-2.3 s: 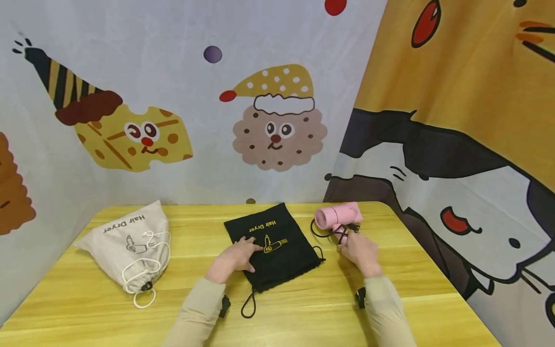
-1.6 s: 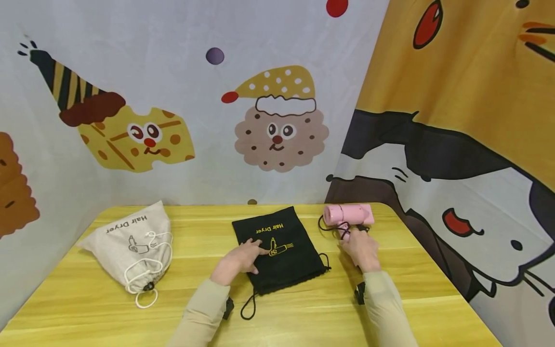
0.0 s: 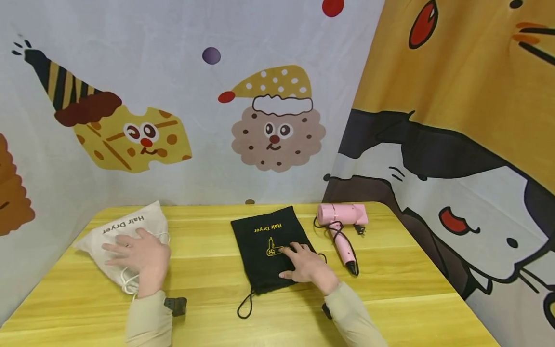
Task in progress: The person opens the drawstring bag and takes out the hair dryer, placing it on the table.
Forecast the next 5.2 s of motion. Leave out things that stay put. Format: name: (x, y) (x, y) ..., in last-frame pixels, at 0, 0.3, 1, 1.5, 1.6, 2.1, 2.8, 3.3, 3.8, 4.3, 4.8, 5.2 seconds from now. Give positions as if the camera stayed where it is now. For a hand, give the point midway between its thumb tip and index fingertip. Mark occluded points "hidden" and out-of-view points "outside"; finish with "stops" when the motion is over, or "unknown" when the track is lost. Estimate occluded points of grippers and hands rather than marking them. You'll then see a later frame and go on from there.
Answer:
beige drawstring bag: (130, 245) (130, 244) (131, 243) (145, 241) (148, 241) (169, 238) (192, 236) (207, 237) (223, 239) stops
black drawstring bag: (274, 249) (276, 248) (279, 246) (285, 242) stops
left hand: (146, 238) (128, 248) (127, 250) (143, 252) (147, 252) (166, 251) (188, 245) (203, 246) (218, 246) (218, 247) (213, 263) (211, 272)

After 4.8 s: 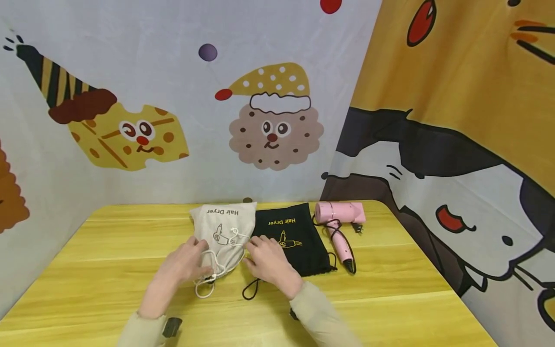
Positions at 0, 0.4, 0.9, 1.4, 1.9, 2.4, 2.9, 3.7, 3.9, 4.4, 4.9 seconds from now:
beige drawstring bag: (223, 237) (223, 238) (222, 237) (223, 236) (223, 233) (223, 229) stops
left hand: (211, 262) (208, 271) (208, 275) (208, 273) (210, 263) (214, 251) (212, 249) (208, 248) (207, 248) (209, 248) (219, 250)
right hand: (245, 255) (226, 264) (224, 270) (223, 272) (222, 261) (225, 248) (228, 246) (233, 245) (231, 246) (231, 245) (233, 242)

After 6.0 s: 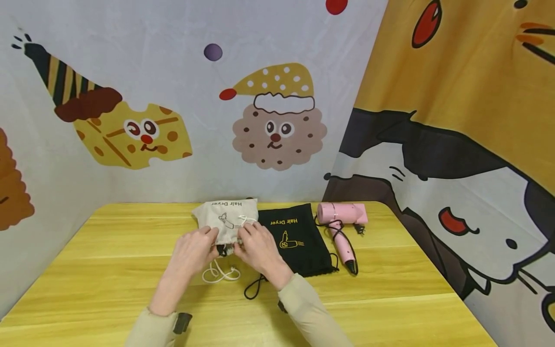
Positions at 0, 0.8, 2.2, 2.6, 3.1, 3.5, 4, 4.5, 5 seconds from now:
right hand: (240, 242) (247, 241) (248, 240) (250, 238) (251, 237) stops

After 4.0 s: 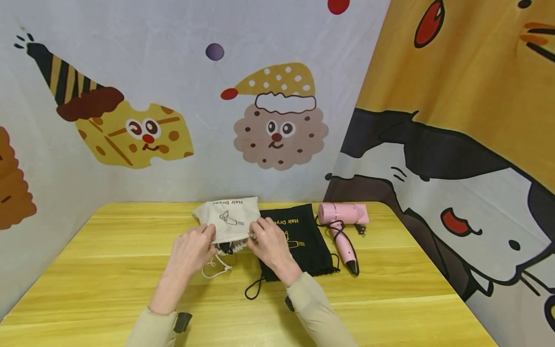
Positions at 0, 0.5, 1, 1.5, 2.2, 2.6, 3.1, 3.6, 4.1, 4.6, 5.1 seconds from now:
left hand: (209, 244) (208, 244) (207, 244) (205, 244) (204, 244) (204, 244) (204, 244) (204, 244) (203, 242) (202, 241) (197, 241)

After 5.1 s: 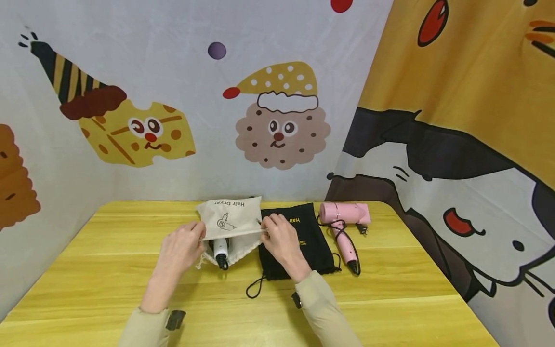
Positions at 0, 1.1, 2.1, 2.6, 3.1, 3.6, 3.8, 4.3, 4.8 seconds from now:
left hand: (199, 240) (198, 240) (202, 254) (195, 255) (199, 255) (215, 249) (227, 251) (223, 258) (209, 254)
right hand: (265, 231) (267, 231) (267, 242) (266, 246) (256, 246) (252, 233) (253, 230) (254, 232) (245, 243)

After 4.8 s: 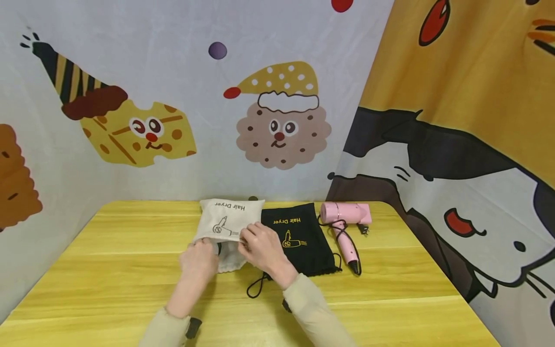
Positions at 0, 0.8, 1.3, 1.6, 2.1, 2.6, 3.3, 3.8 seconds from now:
beige drawstring bag: (228, 230) (227, 232) (225, 235) (222, 242) (221, 248) stops
white hair dryer: (214, 246) (214, 248) (206, 249) (198, 254) hidden hidden hidden hidden
left hand: (209, 253) (212, 260) (205, 257) (196, 259) (194, 255) (195, 250) (193, 252) (192, 257)
right hand: (245, 242) (239, 249) (258, 232) (268, 225) (268, 233) (269, 236) (271, 238) (276, 237)

